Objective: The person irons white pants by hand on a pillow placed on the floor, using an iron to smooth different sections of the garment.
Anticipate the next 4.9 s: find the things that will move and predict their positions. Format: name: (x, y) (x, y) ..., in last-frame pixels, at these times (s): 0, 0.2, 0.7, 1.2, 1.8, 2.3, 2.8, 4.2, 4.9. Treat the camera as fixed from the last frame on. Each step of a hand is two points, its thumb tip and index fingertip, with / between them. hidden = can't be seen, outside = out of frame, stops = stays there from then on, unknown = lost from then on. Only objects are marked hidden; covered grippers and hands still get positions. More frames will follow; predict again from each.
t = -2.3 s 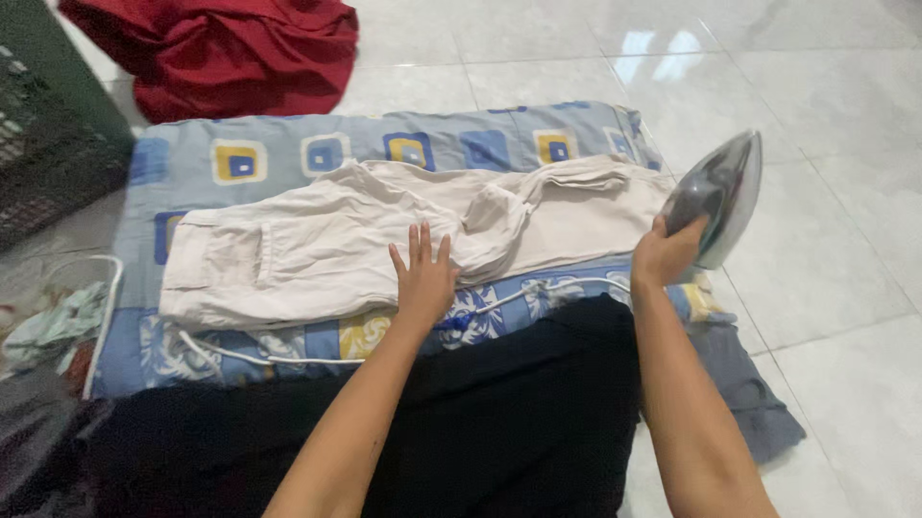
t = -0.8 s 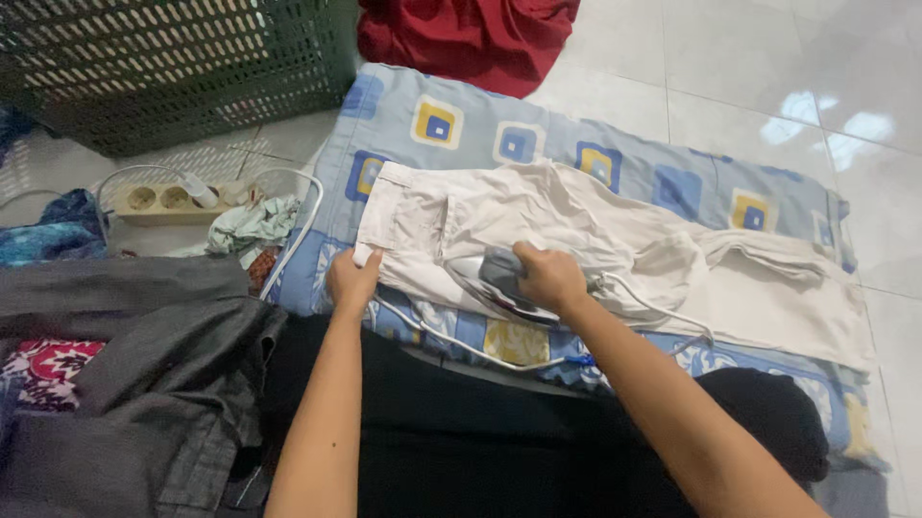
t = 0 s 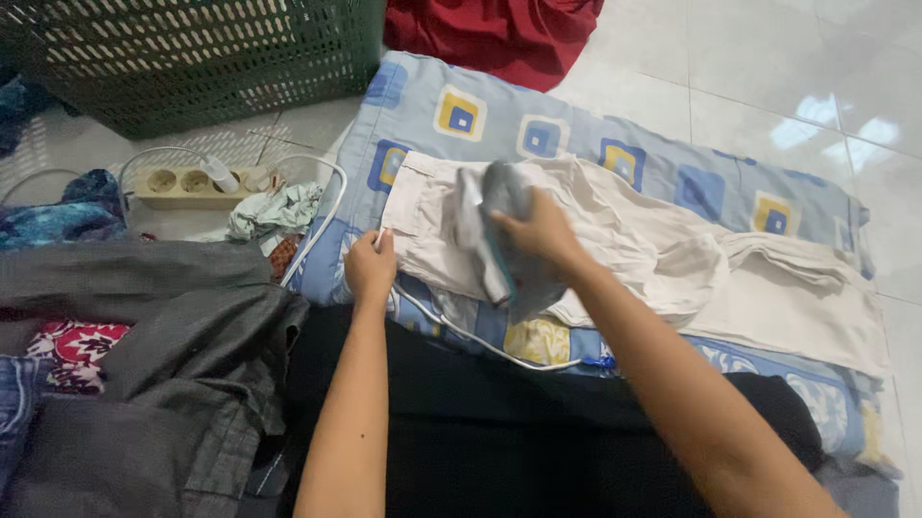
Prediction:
gray clothes iron: (500, 235) (461, 261) (488, 258) (506, 294) (483, 271) (573, 269) (562, 243) (603, 240) (595, 240)
left hand: (388, 230)/(380, 236) (391, 235)/(382, 240) (392, 241)/(384, 248) (383, 245)/(372, 250) (379, 248)/(370, 251) (466, 240)/(457, 219) (471, 243)/(458, 244) (472, 251)/(457, 238) (478, 241)/(480, 205)
right hand: (497, 219)/(520, 203) (440, 223)/(473, 221) (493, 243)/(496, 229) (524, 298)/(507, 275) (494, 273)/(483, 253) (585, 258)/(583, 242) (574, 234)/(577, 212) (614, 226)/(623, 220) (616, 231)/(621, 211)

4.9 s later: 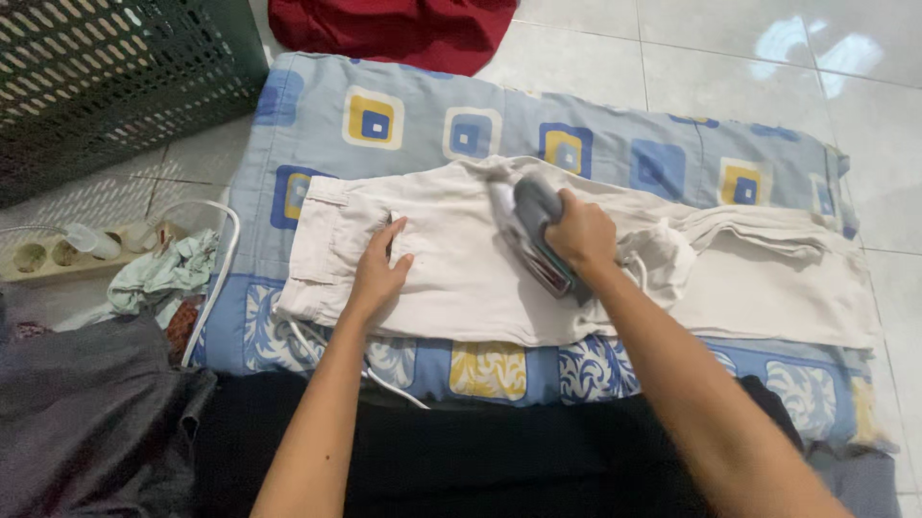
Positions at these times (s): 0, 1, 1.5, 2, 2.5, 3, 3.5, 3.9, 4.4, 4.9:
gray clothes iron: (540, 233) (501, 189) (477, 258) (460, 225) (375, 269) (364, 274) (478, 253) (486, 277) (498, 259) (503, 313)
left hand: (410, 257)/(405, 217) (396, 259)/(384, 218) (332, 227)/(302, 206) (311, 231)/(296, 239) (315, 245)/(308, 254) (321, 252)/(313, 259) (315, 252)/(302, 249) (399, 259)/(389, 243) (407, 270)/(395, 270) (388, 258)/(369, 251)
right hand: (560, 220)/(563, 196) (520, 174)/(523, 159) (495, 242)/(490, 220) (480, 211)/(471, 191) (371, 237)/(392, 223) (357, 240)/(380, 231) (476, 227)/(494, 208) (507, 263)/(508, 243) (507, 240)/(507, 228) (523, 309)/(511, 290)

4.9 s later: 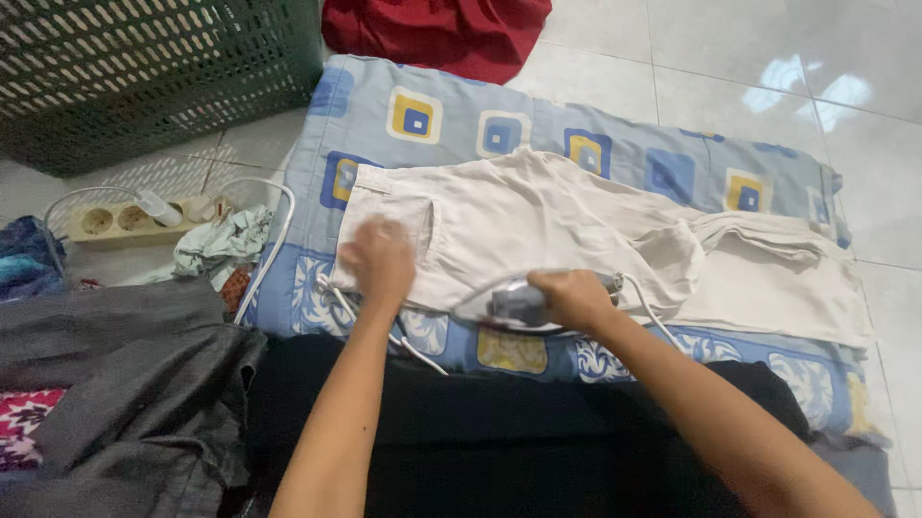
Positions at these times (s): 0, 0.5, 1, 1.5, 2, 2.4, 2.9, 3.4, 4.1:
gray clothes iron: (524, 304) (541, 226) outside (457, 58) (435, 88) (433, 92) (435, 127) stops
white pants: (598, 248) (598, 248) (598, 248) (598, 248) (598, 248) (598, 248) (598, 248) (551, 267) (566, 267)
white power cord with blue tape: (428, 361) (428, 361) (411, 340) (209, 118) (234, 234) stops
left hand: (420, 253)/(403, 245) (357, 222)/(325, 211) (395, 284)/(390, 289) (278, 120)/(269, 61) (393, 214)/(391, 203) (432, 219)/(430, 200) (539, 281)/(552, 265) (563, 272)/(577, 255) (589, 268)/(596, 240)
right hand: (540, 305)/(530, 287) (552, 199)/(549, 200) outside (430, 110)/(425, 88) (394, 137)/(398, 115) (401, 158)/(423, 120) (667, 249)/(676, 235) (745, 276)/(758, 280) (827, 333)/(827, 329)

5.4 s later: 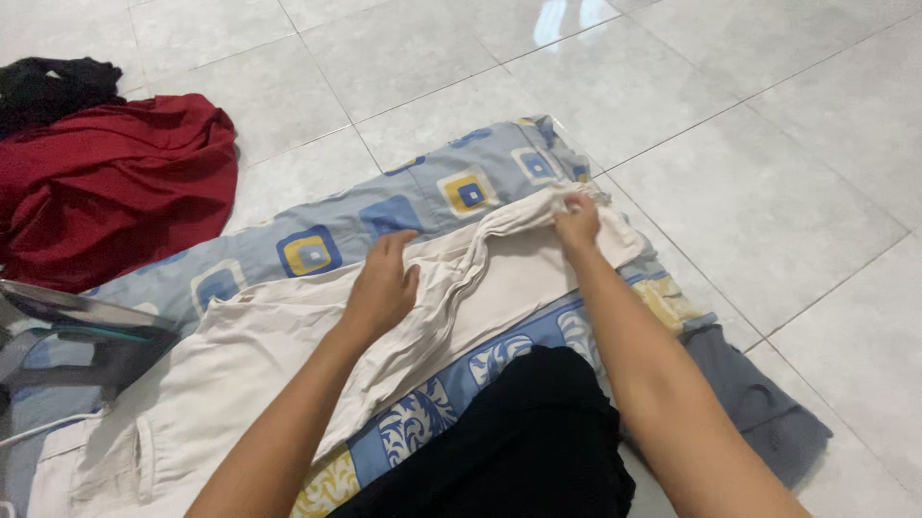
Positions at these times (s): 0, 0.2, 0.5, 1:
white pants: (367, 338) (373, 339) (325, 417) outside
left hand: (417, 268)/(414, 231) (406, 236)/(421, 191) (398, 142)/(408, 120) (400, 113)/(357, 88)
right hand: (556, 212)/(561, 201) (526, 175)/(515, 157) (476, 156)/(462, 148) (442, 129)/(463, 118)

